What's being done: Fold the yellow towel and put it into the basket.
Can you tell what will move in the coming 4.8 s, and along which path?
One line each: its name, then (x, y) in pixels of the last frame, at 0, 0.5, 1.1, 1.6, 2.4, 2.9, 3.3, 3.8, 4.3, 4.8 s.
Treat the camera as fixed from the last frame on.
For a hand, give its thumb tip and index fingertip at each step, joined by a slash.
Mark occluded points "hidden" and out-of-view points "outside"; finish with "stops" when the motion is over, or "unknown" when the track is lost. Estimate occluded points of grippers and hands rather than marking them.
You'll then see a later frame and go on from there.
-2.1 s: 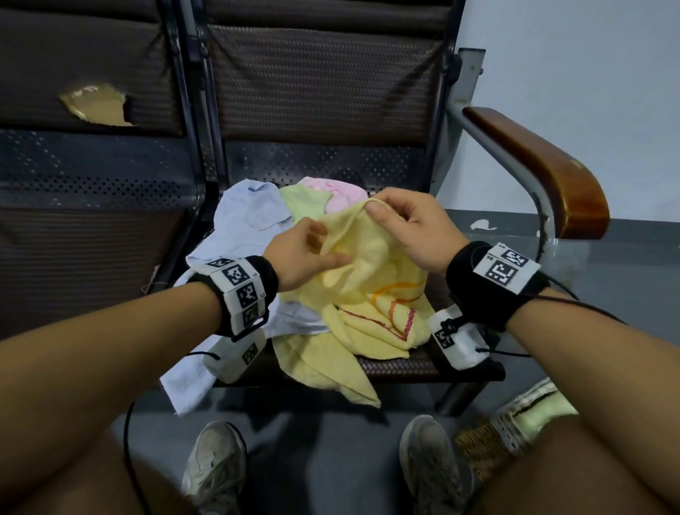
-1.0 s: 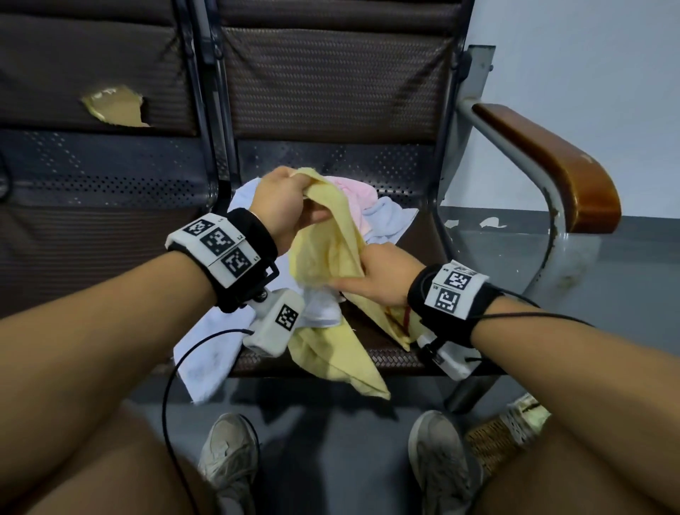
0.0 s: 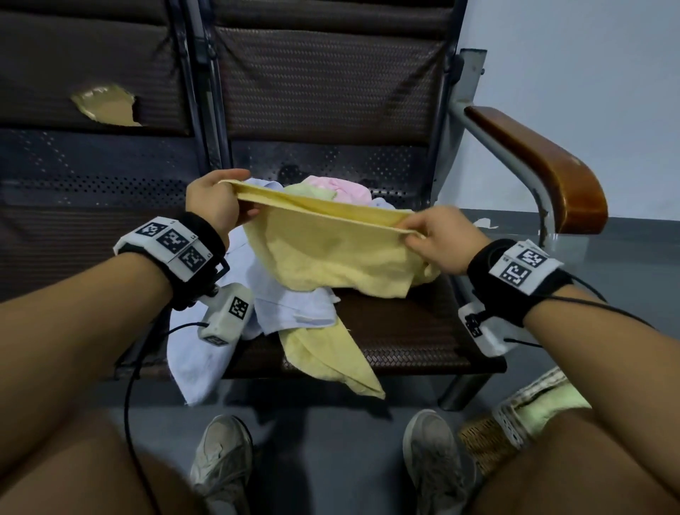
yellow towel with red and orange stripes: (335, 242) (337, 249) (349, 210) (360, 111) (365, 198) (384, 210) (399, 131) (379, 300) (377, 272) (373, 267)
left hand: (230, 194)/(250, 179) (240, 202)/(260, 206) (265, 152)/(269, 148) outside (340, 77)/(363, 69) (369, 72)/(364, 97) (358, 109)/(368, 94) (343, 283)/(339, 288) (352, 235)/(339, 216) (335, 296)/(345, 275)
right hand: (405, 234)/(390, 235) (416, 240)/(411, 247) (443, 160)/(451, 182) outside/(509, 31) (422, 113)/(394, 110) (431, 109)/(450, 120) (450, 100)/(446, 122) (409, 294)/(413, 307) (405, 234)/(404, 232) (397, 299)/(389, 281)

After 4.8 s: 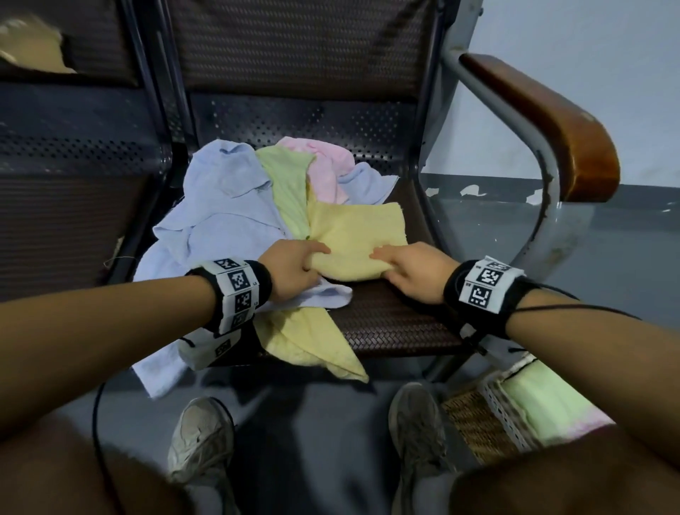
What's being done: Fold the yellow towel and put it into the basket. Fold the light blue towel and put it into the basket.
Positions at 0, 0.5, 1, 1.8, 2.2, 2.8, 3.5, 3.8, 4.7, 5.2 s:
yellow towel with red and orange stripes: (357, 240) (368, 271) (378, 276) (492, 275) outside outside hidden hidden hidden hidden
light blue towel: (228, 212) (228, 212) (228, 212) (228, 212) (228, 212) (228, 212) (228, 212) (228, 212) (305, 207) (315, 206)
left hand: (314, 273)/(326, 249) (328, 236)/(322, 242) (348, 252)/(324, 259) (501, 299)/(499, 271) outside/(657, 440) (637, 506)/(604, 489) (405, 241)/(407, 245) (276, 279)/(263, 244) (229, 148)/(222, 177) (258, 205)/(247, 216)
right hand: (382, 276)/(374, 255) (392, 260)/(400, 263) (407, 263)/(414, 267) (528, 231)/(511, 228) outside (665, 489)/(679, 502) (413, 228)/(399, 226) (287, 260)/(285, 246) (384, 177)/(378, 182) (361, 140)/(365, 162)

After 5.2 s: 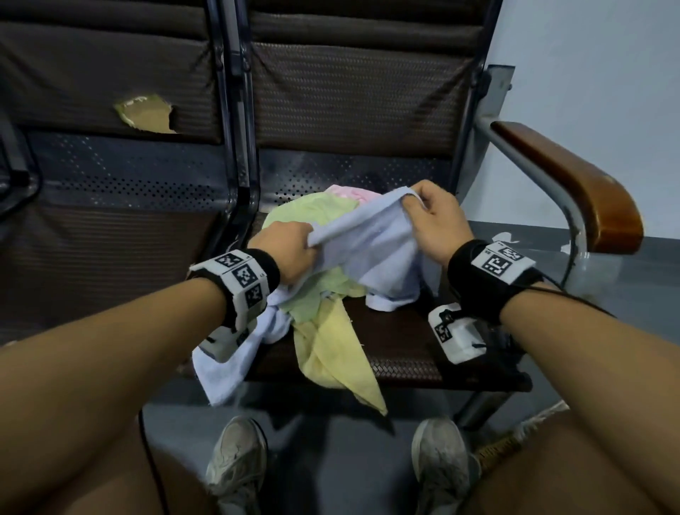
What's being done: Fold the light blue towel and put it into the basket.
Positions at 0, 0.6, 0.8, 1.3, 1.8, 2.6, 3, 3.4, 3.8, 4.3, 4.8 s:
light blue towel: (372, 246) (369, 228) (378, 246) (370, 242) (375, 243) (371, 257) (377, 261) (372, 262) (373, 244) (398, 188) (410, 205)
left hand: (316, 242)/(306, 251) (348, 181)/(367, 204) (369, 186)/(385, 214) (316, 188)/(338, 189) (310, 187)/(317, 186) (288, 208)/(287, 204) (304, 213)/(303, 234) (265, 211)/(287, 218) (283, 160)/(291, 182) (275, 32)/(268, 80) (378, 62)/(392, 108)
right hand: (406, 194)/(409, 212) (382, 225)/(373, 240) (363, 234)/(377, 250) (386, 232)/(393, 233) (421, 207)/(411, 207) (430, 247)/(426, 258) (432, 239)/(441, 249) (453, 240)/(443, 234) (472, 201)/(474, 217) (509, 88)/(524, 134) (456, 96)/(469, 114)

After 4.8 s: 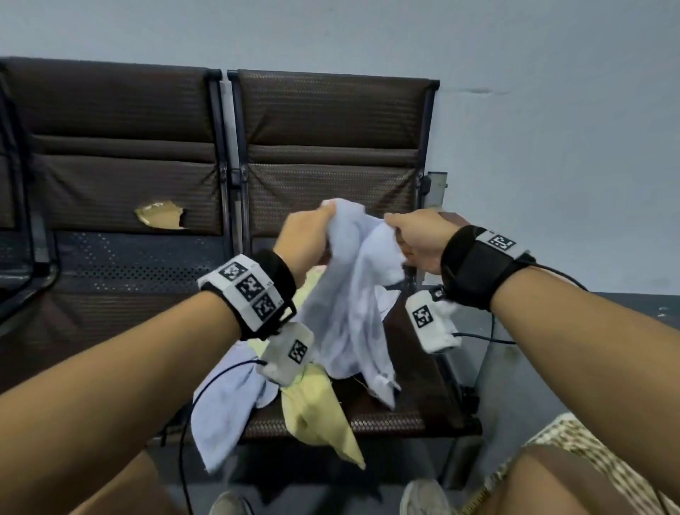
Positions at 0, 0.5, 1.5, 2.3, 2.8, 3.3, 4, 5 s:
light blue towel: (351, 295) (353, 302) (342, 337) (342, 350) (342, 337) (347, 367) (344, 348) (576, 492)
left hand: (332, 203)/(344, 228) (327, 252)/(347, 227) (301, 345)/(308, 349) (317, 320)/(317, 312) (314, 355)/(317, 348) (317, 328)/(299, 348) (352, 300)/(343, 297) (555, 494)/(536, 473)
right hand: (385, 218)/(392, 231) (373, 247)/(355, 245) (375, 348)/(386, 355) (360, 320)/(360, 313) (373, 353)/(379, 362) (373, 350)/(377, 358) (343, 324)/(348, 318) (606, 485)/(602, 488)

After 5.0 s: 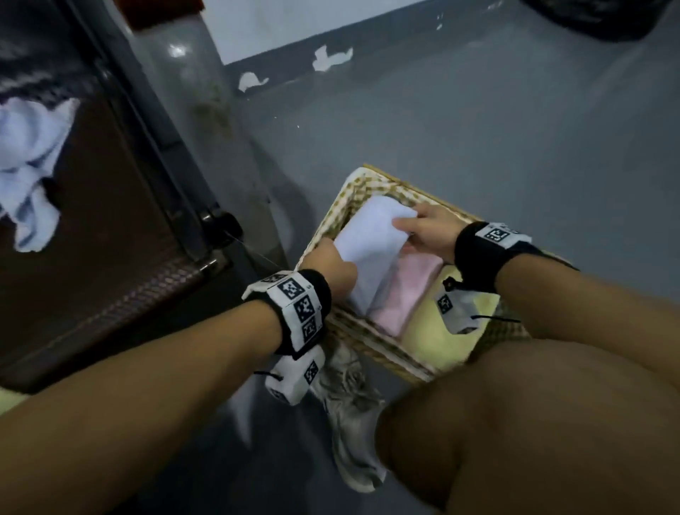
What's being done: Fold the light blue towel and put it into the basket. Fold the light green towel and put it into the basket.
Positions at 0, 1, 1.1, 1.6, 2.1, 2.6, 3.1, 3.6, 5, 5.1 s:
light blue towel: (370, 250) (301, 277) stops
left hand: (353, 264)/(336, 252) outside outside outside outside outside outside outside outside outside
right hand: (395, 225)/(394, 228) outside outside outside outside outside outside outside outside outside

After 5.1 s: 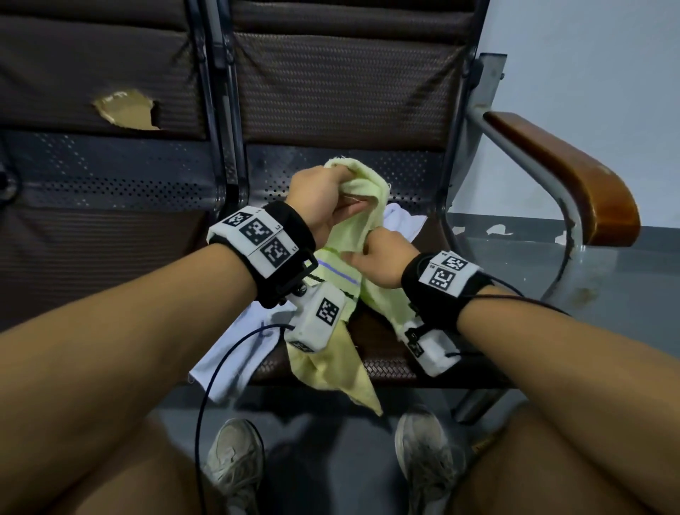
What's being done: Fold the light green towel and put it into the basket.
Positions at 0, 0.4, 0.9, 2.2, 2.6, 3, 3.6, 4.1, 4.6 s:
light green striped towel: (356, 236) (348, 242) (352, 252) (363, 240) (372, 202) (359, 214) (373, 212) (367, 178) (361, 276)
left hand: (350, 179)/(358, 175) (283, 181)/(283, 200) (288, 203)/(279, 202) (275, 186)/(262, 193) (262, 56)/(266, 82) (285, 23)/(296, 48) (340, 131)/(355, 107) (332, 49)/(337, 68) (320, 270)/(317, 272)
right hand: (338, 251)/(366, 267) (375, 206)/(389, 224) (399, 253)/(406, 263) (454, 214)/(432, 220) (502, 103)/(502, 124) (451, 66)/(443, 102) (418, 138)/(381, 134) (425, 67)/(437, 74) (401, 270)/(403, 286)

